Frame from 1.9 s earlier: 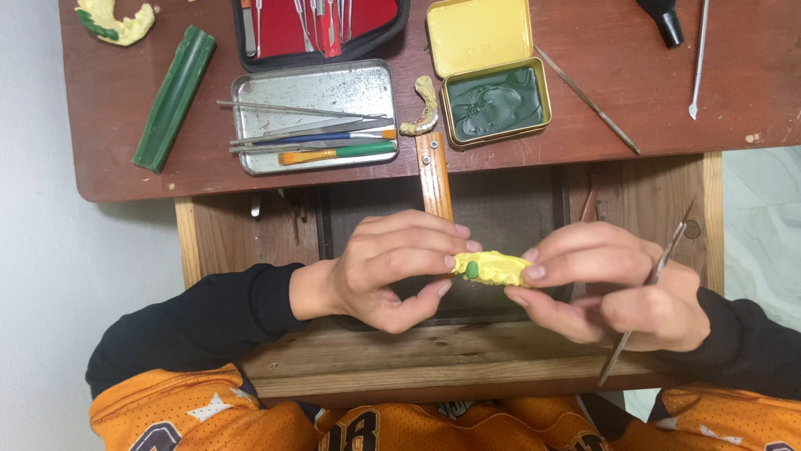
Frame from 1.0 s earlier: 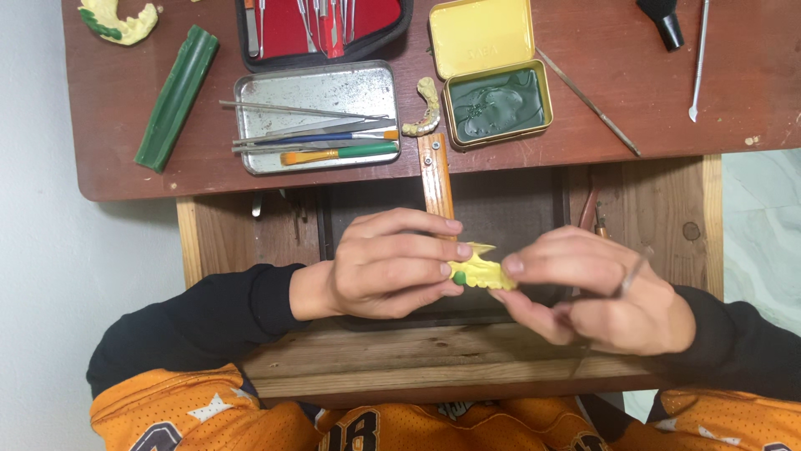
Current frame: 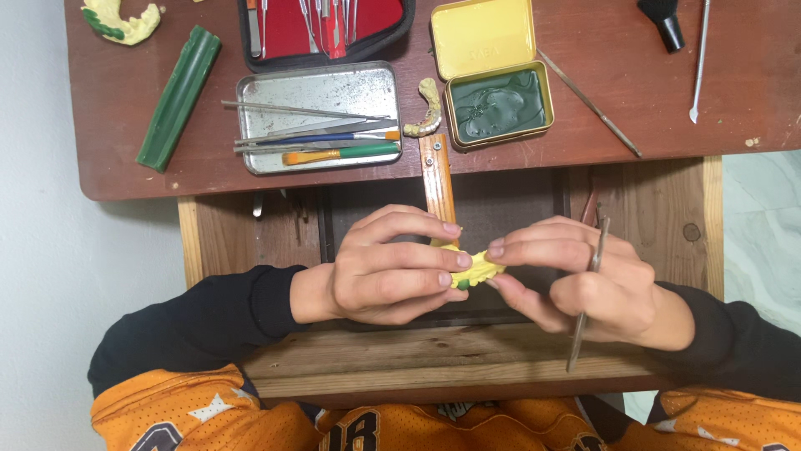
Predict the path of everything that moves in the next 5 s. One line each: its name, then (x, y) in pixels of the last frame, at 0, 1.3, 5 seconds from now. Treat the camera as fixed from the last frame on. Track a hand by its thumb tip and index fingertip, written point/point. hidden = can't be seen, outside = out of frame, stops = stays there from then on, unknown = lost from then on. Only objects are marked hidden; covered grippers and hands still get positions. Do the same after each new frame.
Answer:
yellow dental cast with two green wax teeth: (473, 268) (478, 278) (419, 203)
thin metal carving tool: (588, 288) (604, 259) hidden
left hand: (463, 293)/(445, 277) (422, 292)/(458, 283) (429, 201)/(450, 172)
right hand: (496, 282)/(569, 302) (513, 271)/(591, 258) (748, 224)/(751, 202)

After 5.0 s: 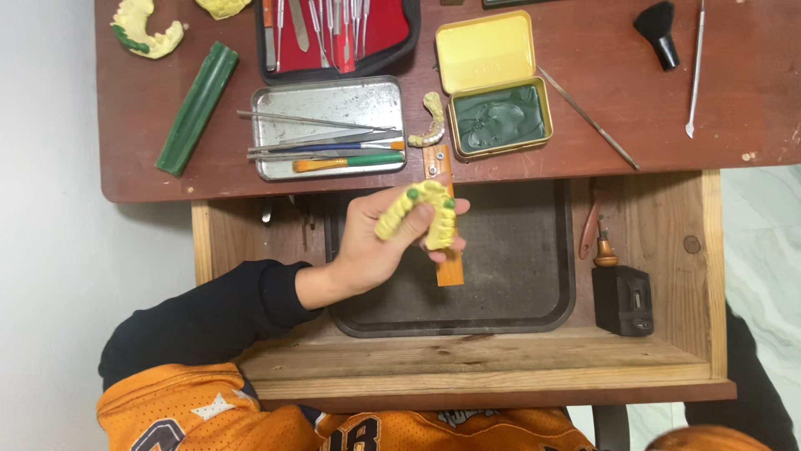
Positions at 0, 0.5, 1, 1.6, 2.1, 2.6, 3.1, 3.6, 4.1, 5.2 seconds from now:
yellow dental cast with two green wax teeth: (423, 210) (420, 205) (417, 216) (414, 197) (412, 198) (414, 198) (417, 205) (414, 217) stops
blue and green soldering iron: hidden hidden (790, 195) (639, 112) (632, 116) (631, 116) (635, 118) (602, 166) (589, 180) (584, 182)
left hand: (433, 208)/(453, 181) (449, 226)/(453, 200) (450, 230)/(441, 200) (441, 206)/(436, 184) (434, 200)/(425, 184) (433, 199)/(424, 177) (433, 206)/(441, 179) (437, 215)/(439, 194) (428, 210)/(434, 189) (429, 212)/(432, 187)

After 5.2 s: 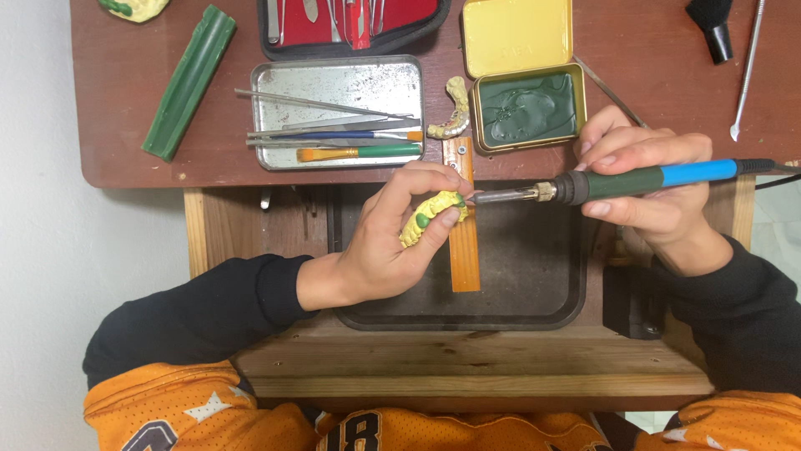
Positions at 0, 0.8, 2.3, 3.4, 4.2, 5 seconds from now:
left hand: (450, 213)/(455, 185) (450, 212)/(455, 187) (460, 220)/(463, 202) stops

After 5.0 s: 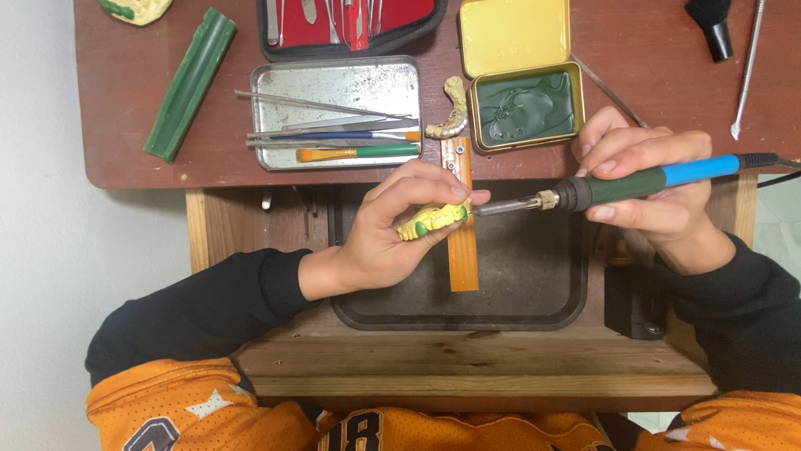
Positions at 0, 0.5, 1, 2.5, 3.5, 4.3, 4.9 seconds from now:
blue and green soldering iron: (623, 187) (621, 186) (624, 184) (648, 163) stops
left hand: (459, 220)/(460, 201) (459, 220)/(460, 201) (461, 226)/(460, 208) (454, 243)/(457, 221) (418, 211)/(422, 199) (426, 275)/(417, 214) (414, 268)/(422, 214)
right hand: (591, 219)/(601, 175) (589, 219)/(600, 173) (594, 217)/(603, 173) (634, 193)/(636, 149) stops

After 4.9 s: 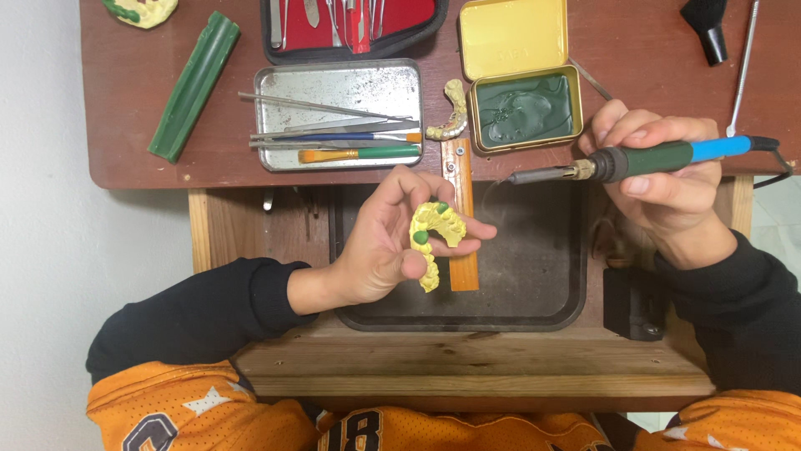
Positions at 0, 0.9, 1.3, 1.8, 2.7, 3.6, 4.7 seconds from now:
yellow dental cast with two green wax teeth: (433, 233) (426, 220) (428, 217) (428, 225) (437, 227) (432, 276) (438, 276)
left hand: (415, 266)/(423, 213) (400, 187)/(436, 203) (412, 184)/(436, 203) (399, 231)/(437, 205) (439, 248)/(428, 211) (454, 304)/(406, 293) (456, 337)/(442, 266)

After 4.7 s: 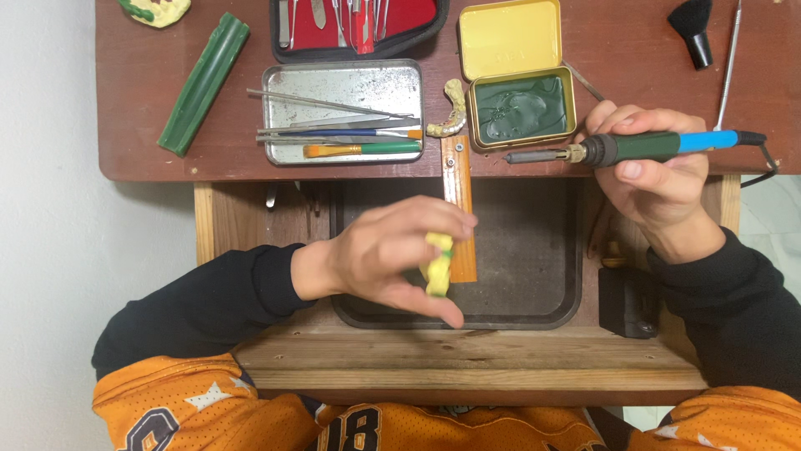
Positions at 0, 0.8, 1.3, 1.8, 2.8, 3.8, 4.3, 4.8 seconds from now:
yellow dental cast with two green wax teeth: (438, 263) (439, 256) (440, 253) (444, 247) (424, 258) (443, 255) (435, 254) (412, 225)
left hand: (455, 323)/(441, 251) (468, 280)/(449, 245) (465, 273)/(448, 252) (434, 258)/(431, 262) (424, 263)/(419, 286) (425, 247)/(432, 214) (405, 259)/(434, 211) (439, 231)/(462, 211)

